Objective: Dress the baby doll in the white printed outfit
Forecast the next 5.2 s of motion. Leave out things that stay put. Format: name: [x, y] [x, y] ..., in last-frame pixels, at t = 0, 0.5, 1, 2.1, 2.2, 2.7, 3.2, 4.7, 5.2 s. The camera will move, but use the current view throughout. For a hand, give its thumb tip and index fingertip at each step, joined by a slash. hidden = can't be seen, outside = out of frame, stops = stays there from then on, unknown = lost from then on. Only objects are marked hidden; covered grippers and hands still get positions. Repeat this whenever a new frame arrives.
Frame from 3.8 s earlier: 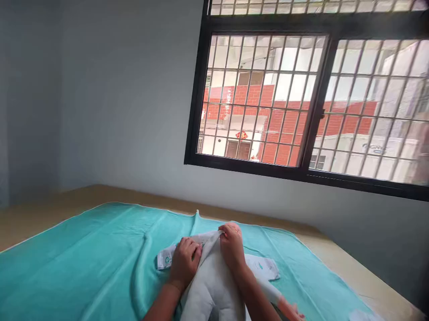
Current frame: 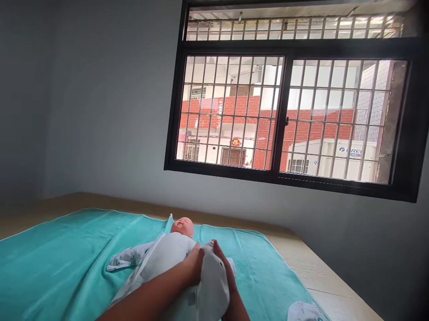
white printed baby shirt: [204, 276] [184, 279] [171, 276] [168, 271] [166, 272] [162, 270] [151, 266] [164, 271] [160, 276]
right hand: [213, 243]/[204, 254] [191, 260]/[190, 258] [182, 267]/[180, 264] [134, 316]/[134, 316] [135, 318]/outside [130, 317]/outside [137, 298]/[133, 312] [178, 233]/[177, 238] [172, 235]/[173, 238]

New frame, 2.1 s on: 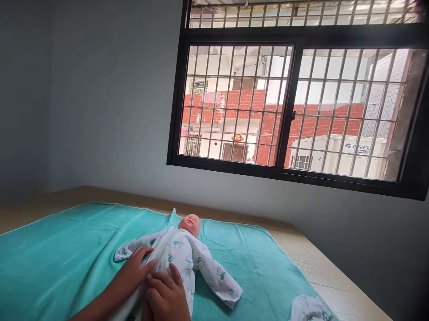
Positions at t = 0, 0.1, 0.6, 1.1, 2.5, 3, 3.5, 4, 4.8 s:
white printed baby shirt: [174, 262] [173, 263] [168, 262] [158, 258] [170, 262] [167, 267] stops
left hand: [154, 258]/[156, 250] [146, 278]/[152, 258] [148, 280]/[161, 265] [155, 236]/[155, 252] [175, 227]/[176, 230] [176, 225]/[177, 227] [176, 225]/[176, 228] [178, 225]/[177, 224] [176, 226]/[172, 218]
right hand: [143, 304]/[143, 304] [144, 306]/[140, 313] [139, 305]/[142, 315] [145, 287]/[142, 300] [183, 226]/[182, 231] [178, 228]/[178, 231] [177, 227]/[178, 230] [176, 231]/[177, 230] [174, 229]/[179, 231]

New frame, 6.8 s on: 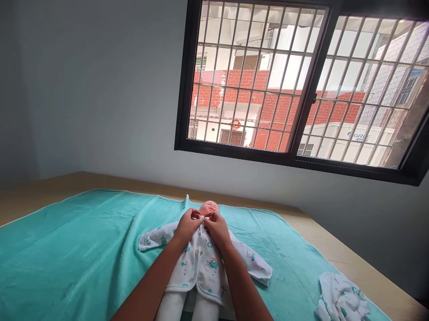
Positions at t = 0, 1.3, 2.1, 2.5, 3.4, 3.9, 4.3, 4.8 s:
white printed baby shirt: [200, 258] [210, 262] [212, 258] [202, 255] [181, 214] stops
white printed baby pants: [340, 300] [340, 300] [340, 300] [340, 300] hidden hidden [384, 316] [260, 236]
left hand: [203, 220]/[201, 214] [204, 233]/[202, 238] [205, 221]/[209, 223] [206, 221]/[211, 221] [170, 219]/[175, 214] [168, 221]/[170, 221] unknown
right hand: [204, 220]/[205, 218] [207, 232]/[210, 236] [205, 223]/[204, 224] [208, 221]/[205, 226] unknown

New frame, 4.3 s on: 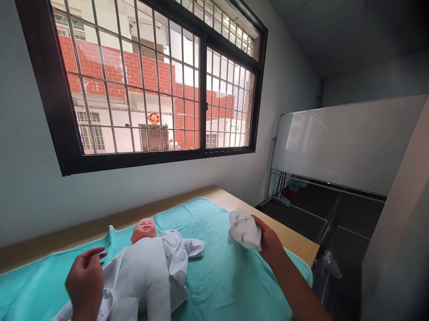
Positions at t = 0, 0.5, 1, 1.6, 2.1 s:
white printed baby pants: [245, 230] [185, 237] [178, 221] [149, 265] [133, 265]
right hand: [252, 219]/[245, 219] [209, 199]/[204, 191] [177, 206]/[177, 193] [153, 262]/[151, 246] [168, 244]/[143, 233]

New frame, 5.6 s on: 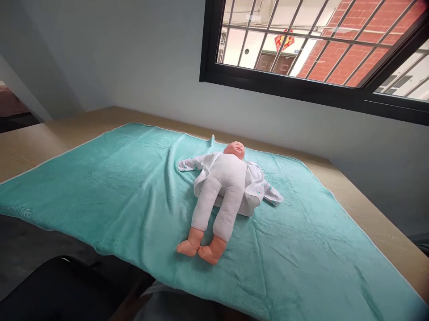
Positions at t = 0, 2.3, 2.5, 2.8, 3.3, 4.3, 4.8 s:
white printed baby pants: hidden [271, 288] [234, 290] [250, 277] [222, 273] [220, 225] [219, 213]

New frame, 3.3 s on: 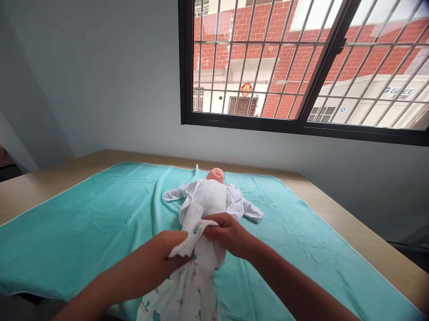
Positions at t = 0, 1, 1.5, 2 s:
white printed baby pants: [191, 276] [197, 242] [199, 233] [211, 241]

